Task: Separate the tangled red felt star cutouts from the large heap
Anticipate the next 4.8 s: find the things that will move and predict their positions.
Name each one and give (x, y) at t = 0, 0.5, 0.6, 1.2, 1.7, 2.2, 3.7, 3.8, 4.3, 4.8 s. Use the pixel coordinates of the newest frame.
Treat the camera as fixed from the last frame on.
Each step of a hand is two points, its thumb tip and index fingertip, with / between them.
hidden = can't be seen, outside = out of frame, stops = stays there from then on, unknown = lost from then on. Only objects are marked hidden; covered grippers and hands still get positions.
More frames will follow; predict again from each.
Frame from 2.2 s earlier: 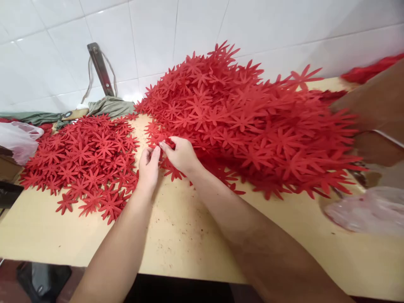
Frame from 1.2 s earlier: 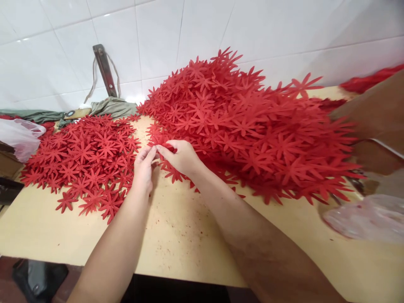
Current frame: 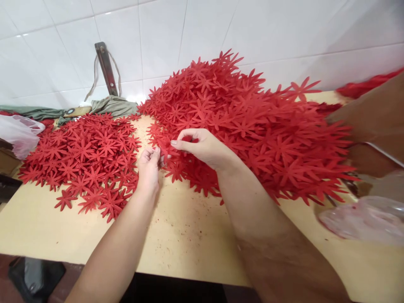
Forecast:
stack of red felt star cutouts: (162, 154) (159, 154) (160, 155) (161, 149) (157, 152) (145, 148) (162, 156) (159, 156) (164, 145) (157, 145)
red felt star cutout: hidden hidden hidden hidden hidden (174, 144) (185, 138) (200, 120) hidden hidden
left hand: (162, 146)/(158, 154) (157, 149)/(155, 154) (161, 149)/(157, 154) (163, 146)/(161, 150) (156, 146)/(154, 150) (146, 144)/(145, 150) (166, 154)/(165, 152) (163, 153)/(162, 150) (169, 147)/(166, 145) (158, 147)/(156, 148)

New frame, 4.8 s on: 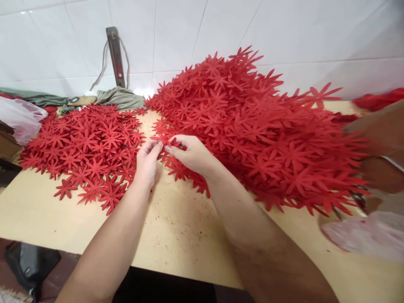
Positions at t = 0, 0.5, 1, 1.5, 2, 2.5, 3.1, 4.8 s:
stack of red felt star cutouts: (163, 140) (152, 143) (166, 140) (154, 141) (166, 145) (169, 146) (171, 142) (164, 144)
left hand: (164, 142)/(162, 143) (156, 145)/(155, 147) (166, 141)/(173, 144) (157, 143)/(157, 145) (169, 145)/(167, 149) (169, 143)/(169, 144) (171, 146)/(169, 148) (167, 143)/(167, 140)
right hand: (165, 148)/(167, 151) (182, 132)/(185, 136) (172, 138)/(185, 148) (191, 125)/(199, 124) (169, 148)/(171, 150) (177, 136)/(192, 147) (167, 144)/(177, 150) (218, 96)/(196, 124)

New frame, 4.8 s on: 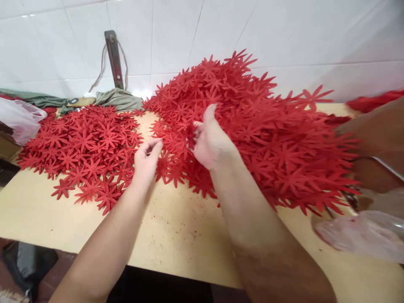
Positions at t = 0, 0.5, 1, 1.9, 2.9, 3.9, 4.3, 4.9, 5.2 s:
left hand: (162, 143)/(163, 141) (158, 144)/(158, 142) (156, 144)/(157, 143) (155, 139)/(157, 144) (161, 142)/(156, 153) (158, 152)/(157, 150) (166, 143)/(164, 143) (151, 140)/(151, 142) (153, 138)/(151, 143)
right hand: (210, 98)/(190, 125) (163, 136)/(162, 133) (159, 142)/(160, 144) (157, 157)/(161, 155) (156, 155)/(161, 132) (170, 130)/(180, 145) (159, 142)/(164, 144) (160, 145)/(166, 142) (163, 140)/(171, 141)

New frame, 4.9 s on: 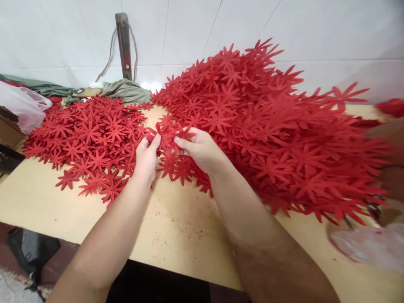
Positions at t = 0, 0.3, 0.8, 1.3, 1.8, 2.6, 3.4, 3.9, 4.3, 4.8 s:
stack of red felt star cutouts: (163, 137) (166, 135) (170, 136) (170, 136) (147, 131) (171, 136) (164, 139) (168, 140) (169, 138) (174, 140)
left hand: (160, 133)/(159, 136) (162, 132)/(159, 137) (172, 135)/(168, 141) (170, 135)/(165, 137) (155, 129)/(148, 135) (174, 137)/(168, 135) (169, 138)/(165, 135) (172, 136)/(166, 147) (168, 132)/(173, 143) (177, 136)/(175, 140)
right hand: (170, 139)/(175, 137) (173, 134)/(181, 136) (173, 135)/(182, 135) (178, 134)/(184, 134) (189, 122)/(200, 129) (168, 137)/(174, 135) (181, 131)/(189, 110) (162, 148)/(167, 145) (173, 137)/(181, 136) (178, 134)/(187, 140)

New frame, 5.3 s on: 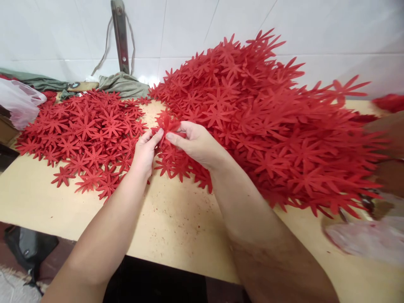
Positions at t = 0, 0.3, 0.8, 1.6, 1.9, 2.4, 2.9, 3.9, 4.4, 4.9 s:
stack of red felt star cutouts: (166, 128) (159, 129) (149, 128) (170, 136) (169, 132) stops
left hand: (162, 129)/(161, 131) (155, 127)/(155, 128) (151, 126)/(151, 130) (176, 132)/(173, 137) (171, 131)/(171, 131) (166, 130)/(165, 132) (170, 128)/(169, 145) (162, 130)/(160, 135) (168, 129)/(169, 138) (168, 135)/(166, 140)
right hand: (162, 137)/(172, 138) (166, 135)/(174, 134) (181, 122)/(189, 125) (166, 136)/(179, 141) (170, 130)/(180, 141) (190, 113)/(195, 110) (165, 135)/(171, 137) (179, 127)/(186, 114) (167, 134)/(173, 137) (173, 130)/(177, 132)

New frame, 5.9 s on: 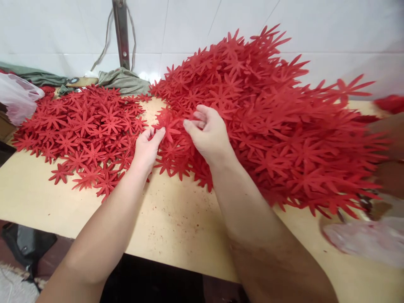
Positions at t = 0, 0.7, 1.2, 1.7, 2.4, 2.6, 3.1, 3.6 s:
stack of red felt star cutouts: (168, 129) (171, 132) (163, 128) (161, 133) (170, 133) (167, 129) (159, 130) (168, 130)
red felt star cutout: hidden hidden (201, 124) (185, 129) hidden hidden hidden hidden
left hand: (162, 128)/(158, 139) (174, 126)/(166, 140) (164, 125)/(161, 136) (168, 133)/(161, 123) (173, 129)/(171, 133) (166, 126)/(164, 130) (150, 123)/(149, 130) (172, 128)/(168, 129)
right hand: (179, 120)/(188, 110) (168, 129)/(178, 133) (197, 112)/(206, 119) (178, 119)/(187, 130) (166, 130)/(182, 142) (173, 128)/(180, 138) (176, 123)/(184, 134) (180, 121)/(187, 124)

